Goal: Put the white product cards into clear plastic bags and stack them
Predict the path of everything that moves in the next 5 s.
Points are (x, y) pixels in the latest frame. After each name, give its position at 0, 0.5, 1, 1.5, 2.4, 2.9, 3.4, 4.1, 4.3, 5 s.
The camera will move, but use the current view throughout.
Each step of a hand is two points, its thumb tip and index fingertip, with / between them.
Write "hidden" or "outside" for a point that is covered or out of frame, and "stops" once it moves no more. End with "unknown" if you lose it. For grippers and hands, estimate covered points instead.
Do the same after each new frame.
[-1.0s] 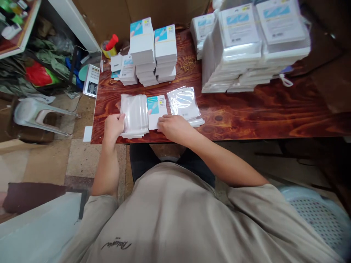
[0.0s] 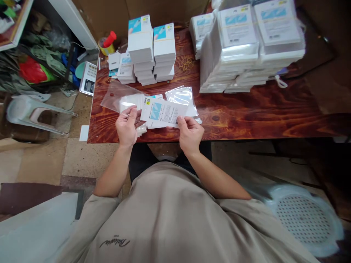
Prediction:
white product card: (163, 113) (150, 113) (181, 102) (181, 103) (181, 103) hidden hidden hidden hidden hidden
clear plastic bag: (124, 99) (150, 113) (181, 102) (181, 103) (181, 103) hidden hidden hidden hidden hidden
white product card: (154, 109) (154, 109) (154, 109) (157, 110) (153, 112) (180, 106) (180, 102) stops
clear plastic bag: hidden hidden (132, 113) (119, 103) (150, 110) (180, 106) (180, 102) stops
white product card: hidden hidden hidden hidden hidden (156, 112) (154, 113) (160, 126) (159, 120) (148, 111)
clear plastic bag: hidden hidden hidden hidden hidden (132, 114) (132, 112) (118, 98) (124, 94) (147, 111)
left hand: (137, 108)/(136, 107) (160, 124)/(158, 122) (129, 115)/(121, 115) (116, 105)/(119, 110) (152, 117)/(152, 117) (132, 114)/(121, 111) (123, 112)/(124, 119) (121, 99)/(123, 107) (128, 99)/(129, 106) (157, 122)/(155, 117)
right hand: (177, 117)/(176, 121) (161, 125)/(165, 108) (170, 117)/(173, 107) (166, 118)/(163, 119) (161, 132)/(166, 117) (188, 109)/(194, 105) (158, 129)/(160, 128) (169, 122)/(169, 121) (169, 120)/(170, 120) (160, 126)/(169, 114)

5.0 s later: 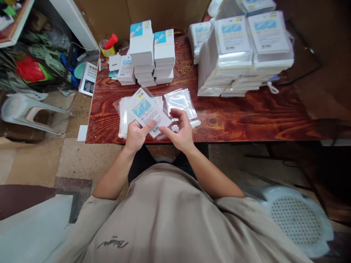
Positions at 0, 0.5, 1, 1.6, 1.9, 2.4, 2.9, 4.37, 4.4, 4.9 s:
white product card: (148, 112) (179, 106) stops
clear plastic bag: (147, 111) (179, 106) stops
white product card: hidden (156, 115) (153, 115) (154, 115) (154, 114) (154, 115) (153, 114) (154, 114) (154, 114) (157, 127)
clear plastic bag: hidden (132, 114) (125, 109) (123, 106) (121, 107) (121, 109) (121, 111) (115, 110) (115, 111) (119, 108)
left hand: (157, 122)/(155, 118) (130, 116)/(122, 116) (120, 110)/(122, 114) (122, 109)/(122, 112) (121, 111)/(120, 114) (121, 113)/(121, 115) (122, 113)/(120, 116) (118, 111)/(119, 111) (118, 110)/(119, 111) (124, 106)/(125, 108)
right hand: (160, 126)/(169, 115) (174, 114)/(178, 105) (159, 129)/(159, 130) (159, 132)/(156, 128) (160, 133)/(157, 130) (157, 135)/(154, 127) (162, 124)/(158, 124) unknown

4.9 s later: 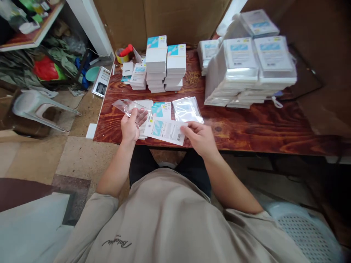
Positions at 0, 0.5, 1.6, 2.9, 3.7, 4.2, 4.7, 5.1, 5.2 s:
white product card: (166, 130) (163, 125) (190, 111) (190, 111) (190, 111) hidden hidden hidden hidden
clear plastic bag: (131, 110) (144, 112) (190, 111) (190, 111) (190, 111) hidden hidden hidden hidden
white product card: hidden hidden (166, 116) (170, 119) (160, 118) (189, 113) (193, 111) stops
clear plastic bag: hidden hidden (141, 111) (126, 104) (155, 115) (189, 113) (193, 111) stops
left hand: (137, 108)/(137, 110) (153, 120)/(152, 116) (135, 116)/(131, 116) (132, 109)/(131, 109) (159, 122)/(157, 118) (139, 119)/(131, 116) (134, 117)/(131, 118) (137, 114)/(137, 113) (138, 111)/(137, 112)
right hand: (183, 125)/(184, 129) (175, 130)/(174, 129) (164, 135)/(165, 132) (176, 126)/(173, 126) (166, 132)/(173, 128) (196, 119)/(202, 114) (166, 136)/(168, 133) (176, 131)/(171, 128) (181, 131)/(178, 128)

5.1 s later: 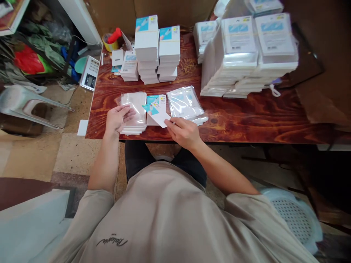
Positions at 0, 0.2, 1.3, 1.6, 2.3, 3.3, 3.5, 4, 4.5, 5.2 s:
white product card: (157, 114) (160, 112) (150, 115) (150, 119) (186, 102) (186, 102) (186, 102) (186, 102) (186, 102) hidden
clear plastic bag: (133, 107) (132, 105) (139, 109) (148, 117) (186, 102) (186, 102) (186, 102) (186, 102) (186, 102) hidden
white product card: hidden (157, 103) (157, 103) (157, 103) (156, 108) (161, 116) (164, 115) (155, 116) (156, 114) (182, 101)
clear plastic bag: hidden hidden hidden hidden (133, 110) (126, 97) (124, 97) (123, 105) (120, 105) (182, 101)
left hand: (129, 107)/(129, 107) (130, 105)/(128, 106) (150, 119)/(146, 113) (160, 131)/(159, 125) (126, 112)/(124, 116) (139, 109)/(135, 108) (142, 114)/(138, 110) (136, 112)/(137, 115) (135, 113)/(133, 114) (132, 110)/(122, 107)
right hand: (170, 125)/(165, 122) (175, 124)/(171, 121) (164, 122)/(167, 125) (160, 129)/(165, 112) (153, 127)/(154, 121) (176, 117)/(173, 120) (176, 117)/(174, 118) (169, 121)/(172, 125) (170, 116)/(175, 121) (188, 107)/(194, 101)

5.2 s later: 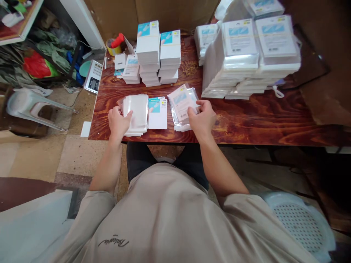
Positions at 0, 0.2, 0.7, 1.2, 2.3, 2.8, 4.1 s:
white product card: (157, 113) (157, 113) (156, 112) (158, 129) (167, 118) (155, 119) (186, 103)
clear plastic bag: (135, 113) (135, 113) (123, 103) (123, 95) (128, 99) (148, 113) (186, 103)
white product card: hidden hidden hidden (157, 105) (157, 105) (157, 105) (156, 112)
left hand: (133, 112)/(124, 110) (131, 115)/(126, 116) (122, 105)/(120, 108) (128, 102)/(127, 104) (136, 106)/(137, 110) (152, 118)/(150, 113) (122, 104)/(124, 108)
right hand: (189, 109)/(195, 103) (186, 109)/(192, 105) (160, 128)/(160, 129) (172, 125)/(177, 130) (179, 116)/(183, 121) (164, 131)/(173, 133) (159, 127)/(159, 129)

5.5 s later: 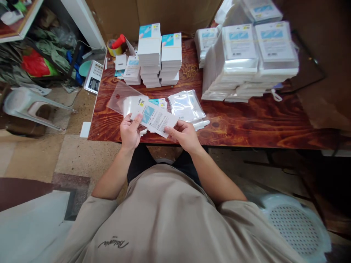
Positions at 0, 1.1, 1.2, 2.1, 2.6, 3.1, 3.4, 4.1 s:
white product card: (156, 118) (161, 114) (182, 103) (188, 106) (188, 106) (188, 106) (188, 106) hidden
clear plastic bag: (129, 102) (161, 115) (182, 103) (188, 106) (188, 106) (188, 106) (188, 106) hidden
white product card: hidden hidden (158, 114) (159, 109) (161, 119) (149, 119) (148, 117) (187, 105)
clear plastic bag: hidden hidden (135, 111) (123, 99) (127, 98) (133, 111) (146, 116) (187, 105)
left hand: (143, 114)/(140, 114) (159, 123)/(157, 125) (139, 114)/(134, 114) (123, 106)/(123, 109) (137, 111)/(137, 114) (145, 117)/(143, 114) (157, 126)/(155, 123) (131, 116)/(124, 117)
right hand: (162, 127)/(164, 128) (174, 117)/(175, 109) (188, 111)/(193, 104) (166, 121)/(163, 122) (174, 119)/(171, 125) (162, 128)/(163, 134) (155, 134)/(165, 119) (160, 124)/(163, 118)

